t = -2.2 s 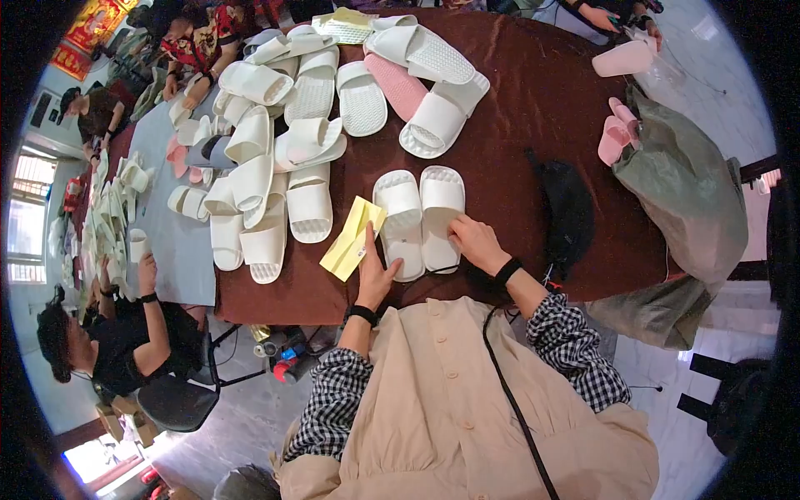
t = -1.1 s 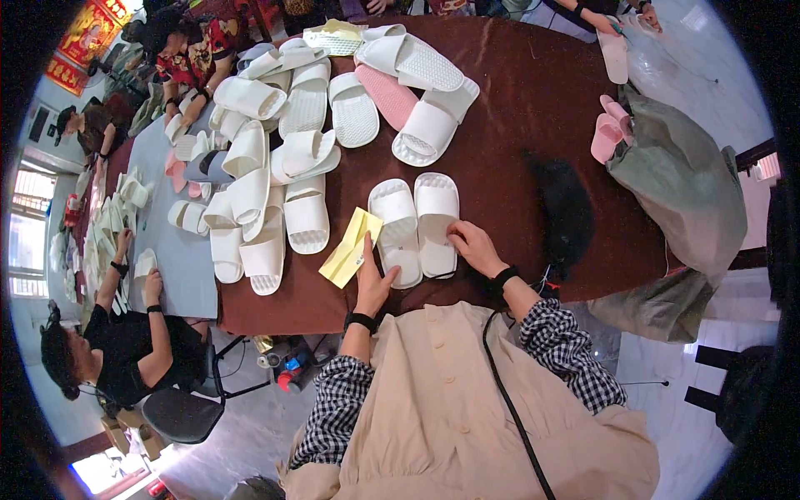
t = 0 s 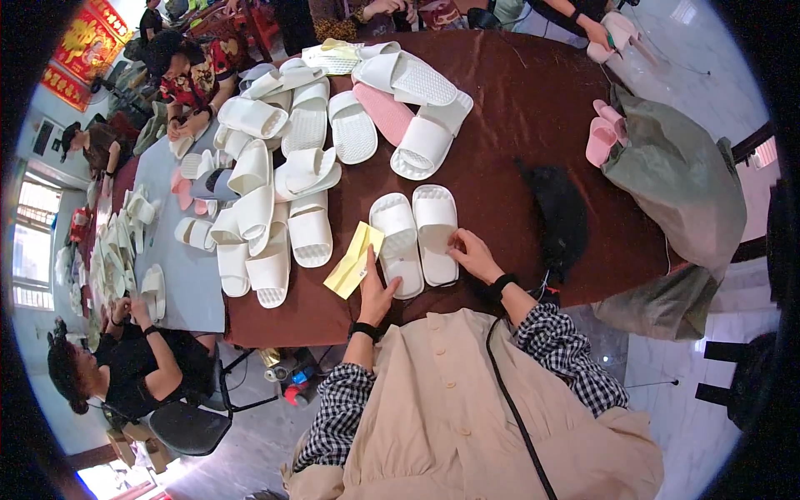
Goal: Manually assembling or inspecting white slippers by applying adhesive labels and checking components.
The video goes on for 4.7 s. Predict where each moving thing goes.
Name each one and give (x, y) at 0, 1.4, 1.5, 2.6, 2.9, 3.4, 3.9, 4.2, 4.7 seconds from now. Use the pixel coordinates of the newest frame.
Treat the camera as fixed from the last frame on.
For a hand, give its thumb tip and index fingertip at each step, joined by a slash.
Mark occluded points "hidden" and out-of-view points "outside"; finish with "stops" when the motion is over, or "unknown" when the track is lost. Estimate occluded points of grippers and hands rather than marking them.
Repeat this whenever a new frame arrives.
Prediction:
yellow label sheet: (354, 259) (361, 207) (360, 207) (348, 258) (351, 246) (347, 247) (346, 249) (344, 237) (313, 205)
white slipper: (398, 244) (403, 245) (403, 245) (414, 263) (405, 261) (404, 261) (396, 258) (385, 246) (358, 245)
white slipper: (436, 235) (439, 236) (439, 236) (479, 248) (458, 264) (446, 267) (443, 263) (438, 245) (454, 228)
left hand: (399, 280)/(368, 245) (400, 236)/(381, 202) (400, 237)/(380, 204) (384, 273)/(362, 255) (386, 258)/(363, 242) (377, 252)/(361, 241) (372, 254)/(362, 240) (355, 248)/(352, 237) (305, 228)/(306, 222)
right hand: (450, 251)/(452, 242) (431, 229)/(433, 197) (433, 230)/(436, 197) (486, 244)/(518, 225) (469, 271)/(480, 260) (455, 267)/(453, 263) (462, 264)/(458, 256) (460, 254)/(462, 241) (503, 210)/(495, 204)

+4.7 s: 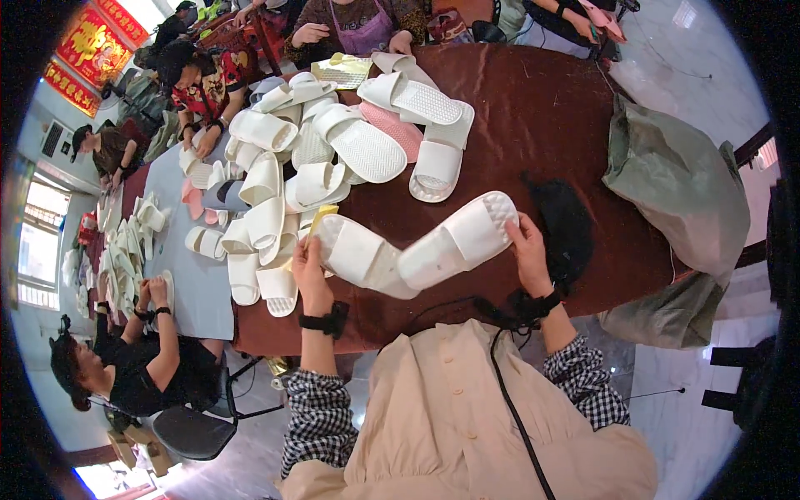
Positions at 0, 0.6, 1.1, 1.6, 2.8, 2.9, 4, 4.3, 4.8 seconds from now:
yellow label sheet: (321, 217) (325, 237) (344, 268) (347, 268) (345, 259) (346, 259) (364, 242) (381, 232) (361, 207)
white slipper: (365, 257) (393, 260) (393, 258) (381, 245) (384, 237) (384, 237) (422, 248) (433, 261) (362, 272)
white slipper: (459, 240) (444, 267) (440, 270) (441, 233) (439, 224) (439, 224) (464, 263) (476, 258) (510, 241)
left hand: (313, 240)/(314, 234) (358, 251)/(350, 235) (394, 270)/(359, 254) (384, 265)/(371, 244) (387, 259)/(373, 234) (388, 259)/(373, 234) (413, 257)/(385, 231) (408, 253)/(397, 224) (361, 250)/(361, 235)
right hand: (506, 222)/(499, 216) (465, 231)/(467, 220) (448, 269)/(456, 245) (457, 238)/(458, 213) (454, 234)/(455, 205) (454, 233)/(456, 205) (474, 263)/(487, 226) (488, 252)/(493, 225) (488, 254)/(486, 227)

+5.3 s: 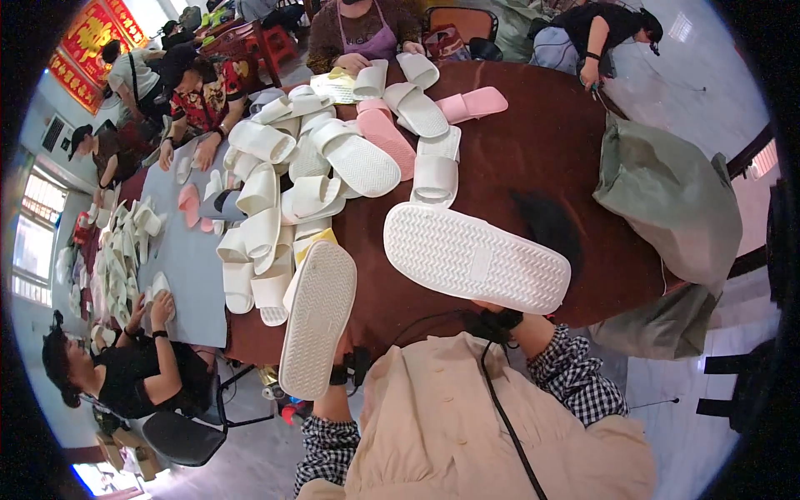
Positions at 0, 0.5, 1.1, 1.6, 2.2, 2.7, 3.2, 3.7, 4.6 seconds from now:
yellow label sheet: (315, 240) (307, 236) (303, 220) (314, 218) (333, 268) (340, 289) (344, 285) (341, 281) (225, 307)
white slipper: (316, 320) (307, 326) (301, 315) (306, 310) (398, 275) (406, 279) (397, 284) (393, 288) (240, 262)
white slipper: hidden hidden hidden hidden (482, 246) (470, 263) (441, 270) (432, 277) (248, 225)
left hand: (327, 302)/(333, 285) (308, 321)/(317, 299) (298, 310)/(305, 284) (297, 306)/(308, 280) (379, 270)/(346, 254) (374, 293)/(355, 278) (373, 293)/(361, 280) (374, 292)/(358, 278) (233, 291)/(227, 292)

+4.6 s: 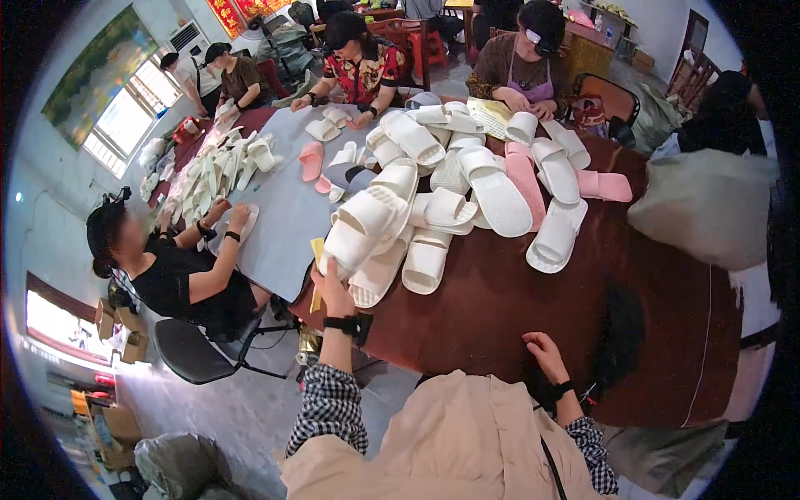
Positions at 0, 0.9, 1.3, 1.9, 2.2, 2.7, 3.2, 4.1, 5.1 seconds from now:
yellow label sheet: (316, 269) (480, 302) (543, 304) (562, 268) (571, 278) (578, 330) (564, 351) (599, 391) (582, 284)
white slipper: (379, 209) (359, 215) stops
white slipper: (554, 241) (554, 241) (554, 241) (549, 242) (557, 255) (567, 311) (535, 329) (570, 352) (542, 320)
white slipper: (565, 214) (565, 214) (565, 214) (565, 214) (568, 215) (567, 240) (567, 240) (555, 262) (489, 328)
left hand: (332, 259)/(324, 256) (465, 327)/(475, 323) (488, 331)/(501, 322) (430, 295)/(421, 257) (417, 294)/(414, 256) (443, 299)/(438, 269) (511, 295)/(516, 280) (519, 284)/(531, 269) (467, 311)/(470, 300)
right hand: (529, 346)/(526, 337) (515, 320)/(508, 311) (539, 296)/(532, 295) (551, 246)/(558, 252) (559, 262)/(565, 257) (553, 341)/(574, 328) (548, 348)/(553, 344) (596, 380)/(594, 377) (571, 296)/(565, 297)

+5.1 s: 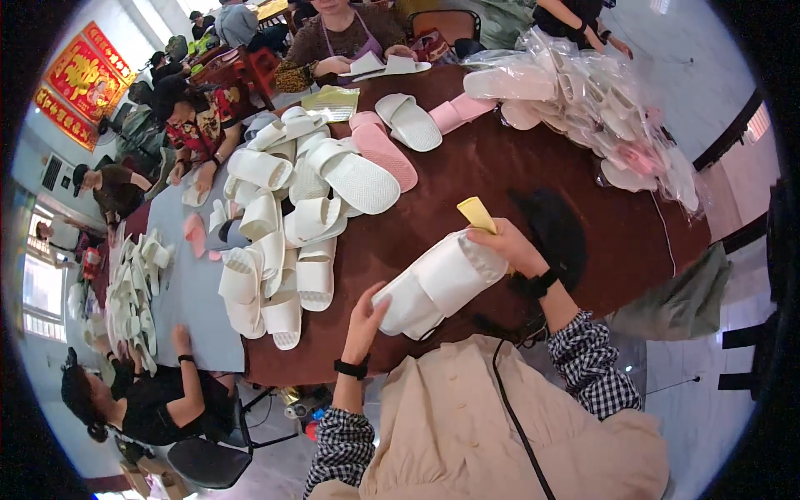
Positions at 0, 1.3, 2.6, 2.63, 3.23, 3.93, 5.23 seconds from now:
yellow label sheet: (476, 216) (466, 257) (387, 290) (385, 288) (355, 305) (354, 315) (404, 282)
white slipper: (452, 272) (442, 278) (439, 263) stops
white slipper: (408, 306) (395, 285) (394, 265) stops
pair of white slippers in a clear plastic bag: hidden hidden (621, 260) (621, 260) (613, 260) (648, 192) (617, 168)
left hand: (381, 301)/(381, 288) (386, 330)/(374, 309) (395, 302)/(395, 280) (391, 301)/(392, 279) (364, 313)/(362, 294) (364, 322)/(362, 303) (417, 298)/(415, 286)
right hand: (471, 234)/(467, 238) (458, 274)/(456, 244) (428, 319)/(422, 280) (431, 313)/(426, 278) (606, 274)/(632, 280) (667, 217)/(652, 203) (427, 302)/(428, 267)

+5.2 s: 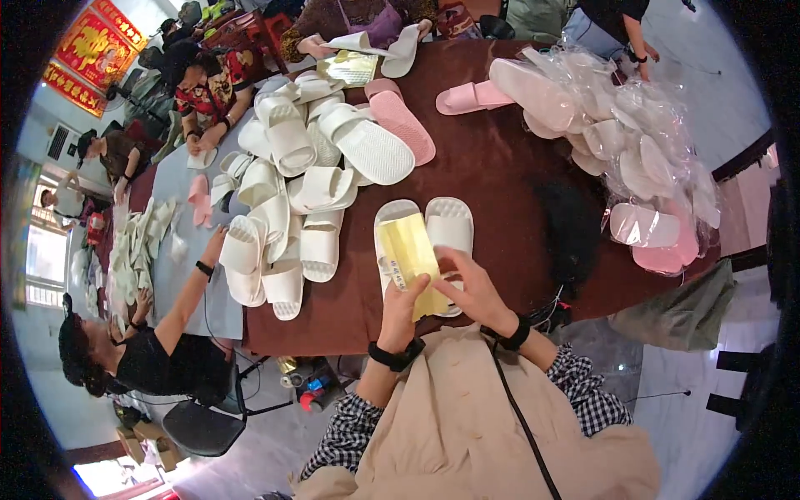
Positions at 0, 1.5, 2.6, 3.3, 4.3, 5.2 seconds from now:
yellow label sheet: (412, 260) (427, 276) (407, 292) (422, 300) (416, 305) (416, 315)
left hand: (425, 278)/(423, 265) (407, 297)/(401, 284) (415, 312)/(413, 296) (409, 310)/(408, 305) (416, 309)/(413, 304) (411, 310)/(414, 309)
right hand: (435, 283)/(440, 247) (430, 302)/(423, 294) (431, 303)/(429, 296) (442, 299)/(423, 281) (435, 308)/(425, 298) (429, 310)/(422, 303)

